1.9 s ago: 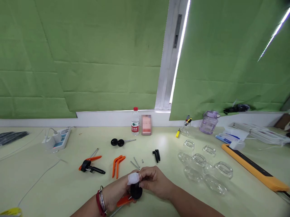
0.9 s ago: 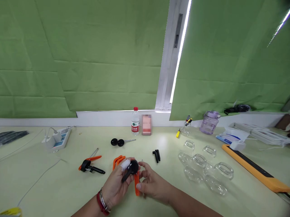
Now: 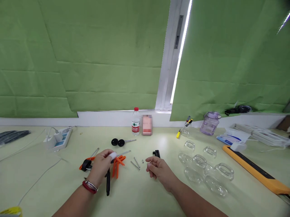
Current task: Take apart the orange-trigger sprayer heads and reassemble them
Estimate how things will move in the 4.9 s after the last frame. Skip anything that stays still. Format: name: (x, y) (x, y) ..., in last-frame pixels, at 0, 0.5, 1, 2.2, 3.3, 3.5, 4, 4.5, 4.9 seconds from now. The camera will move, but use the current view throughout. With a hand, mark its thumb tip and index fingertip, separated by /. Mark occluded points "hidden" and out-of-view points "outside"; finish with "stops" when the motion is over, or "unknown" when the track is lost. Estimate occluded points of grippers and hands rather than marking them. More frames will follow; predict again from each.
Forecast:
assembled orange-trigger sprayer head: (110, 166) (99, 166) (100, 166) (97, 166) stops
black round cap with metal nozzle: (121, 143) (121, 143) (121, 143) (123, 142) (121, 160) (109, 154) (110, 154) (112, 157) (127, 166)
orange trigger lever: (118, 166) (118, 166) (118, 166) (118, 166) (118, 166) (118, 166) (119, 164) (139, 162) (158, 161)
left hand: (116, 154)/(116, 157) (103, 154)/(102, 158) (105, 155)/(103, 155) (126, 146)/(126, 143) (127, 156)/(127, 159) (111, 147)/(112, 149) (112, 149)/(113, 149) (118, 150)/(118, 151) (131, 160)/(131, 163)
right hand: (148, 163)/(146, 162) (161, 152)/(161, 150) (158, 159)/(157, 156) (158, 159)/(157, 157) (141, 168)/(140, 168) (128, 179)/(125, 168) (121, 181)/(120, 178) (142, 171)/(142, 170) (162, 169)/(161, 172)

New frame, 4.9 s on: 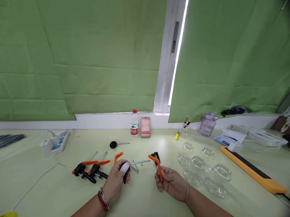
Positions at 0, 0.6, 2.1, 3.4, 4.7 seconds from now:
black round cap with metal nozzle: (126, 169) (132, 172) (137, 179) (140, 190) (126, 167)
orange trigger lever: (157, 163) (158, 164) (151, 173) (146, 180) (130, 161)
left hand: (130, 162)/(130, 165) (135, 166)/(136, 170) (145, 188)/(143, 176) (142, 176)/(149, 184) (124, 158)/(129, 162)
right hand: (161, 171)/(160, 175) (159, 174)/(158, 179) (159, 185)/(153, 187) (153, 189)/(151, 198) (142, 191)/(136, 183)

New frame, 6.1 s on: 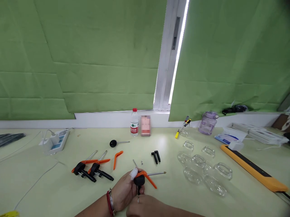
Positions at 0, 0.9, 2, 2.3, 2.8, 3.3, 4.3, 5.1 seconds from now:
black round cap with metal nozzle: (140, 180) (144, 185) (142, 183) (143, 185) (141, 181) (134, 169) (131, 167) (129, 169)
orange trigger lever: (145, 174) (143, 179) (139, 178) (138, 177) (137, 176) (133, 163) (131, 160) (131, 160)
black plastic valve tube: (155, 157) (155, 157) (155, 157) (155, 157) (155, 157) (154, 157) (146, 172) (144, 174)
left hand: (137, 167)/(144, 173) (142, 170)/(147, 181) (140, 168)/(146, 173) (145, 177)/(151, 174) (148, 185)/(148, 178) (139, 168)/(139, 168) (135, 165)/(136, 164) (137, 174)/(134, 168)
right hand: outside (144, 169)/(141, 167) (141, 192)/(137, 179) (146, 190)/(137, 185) (148, 190)/(138, 177) (157, 160)/(158, 162) (150, 174)/(148, 174) (149, 176)/(147, 177)

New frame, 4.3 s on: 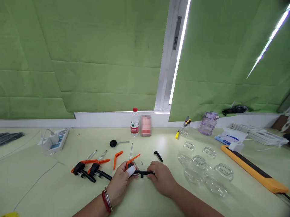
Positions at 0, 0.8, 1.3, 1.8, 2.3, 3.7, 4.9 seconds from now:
black round cap with metal nozzle: (131, 168) (129, 170) (130, 170) (131, 168) (133, 165) (135, 167) (138, 171)
black plastic valve tube: (146, 173) (144, 175) (143, 176) (141, 179) (140, 181) (142, 188) (142, 189)
left hand: (135, 165)/(136, 165) (137, 175)/(135, 169) (138, 176)/(135, 170) (136, 175)/(132, 156) (145, 192)/(134, 155) (146, 200)/(140, 162) (145, 196)/(141, 162)
right hand: (150, 175)/(148, 175) (149, 177)/(147, 177) (148, 180)/(146, 181) (144, 184)/(142, 185) (142, 185)/(142, 190) stops

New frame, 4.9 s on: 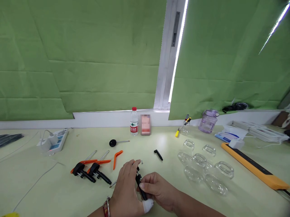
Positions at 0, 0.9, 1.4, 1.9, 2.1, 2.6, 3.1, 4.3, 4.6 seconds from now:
black round cap with metal nozzle: (137, 171) (133, 187) stops
black plastic valve tube: (141, 189) (135, 179) stops
left hand: (145, 195)/(141, 161) (137, 176)/(140, 172) (137, 173)/(141, 172) (137, 173)/(140, 173) (138, 172)/(140, 175) stops
right hand: (141, 185)/(143, 192) (146, 166)/(143, 170) (148, 168)/(146, 170) (143, 170)/(141, 169) (139, 177)/(138, 176) (135, 182)/(135, 179) stops

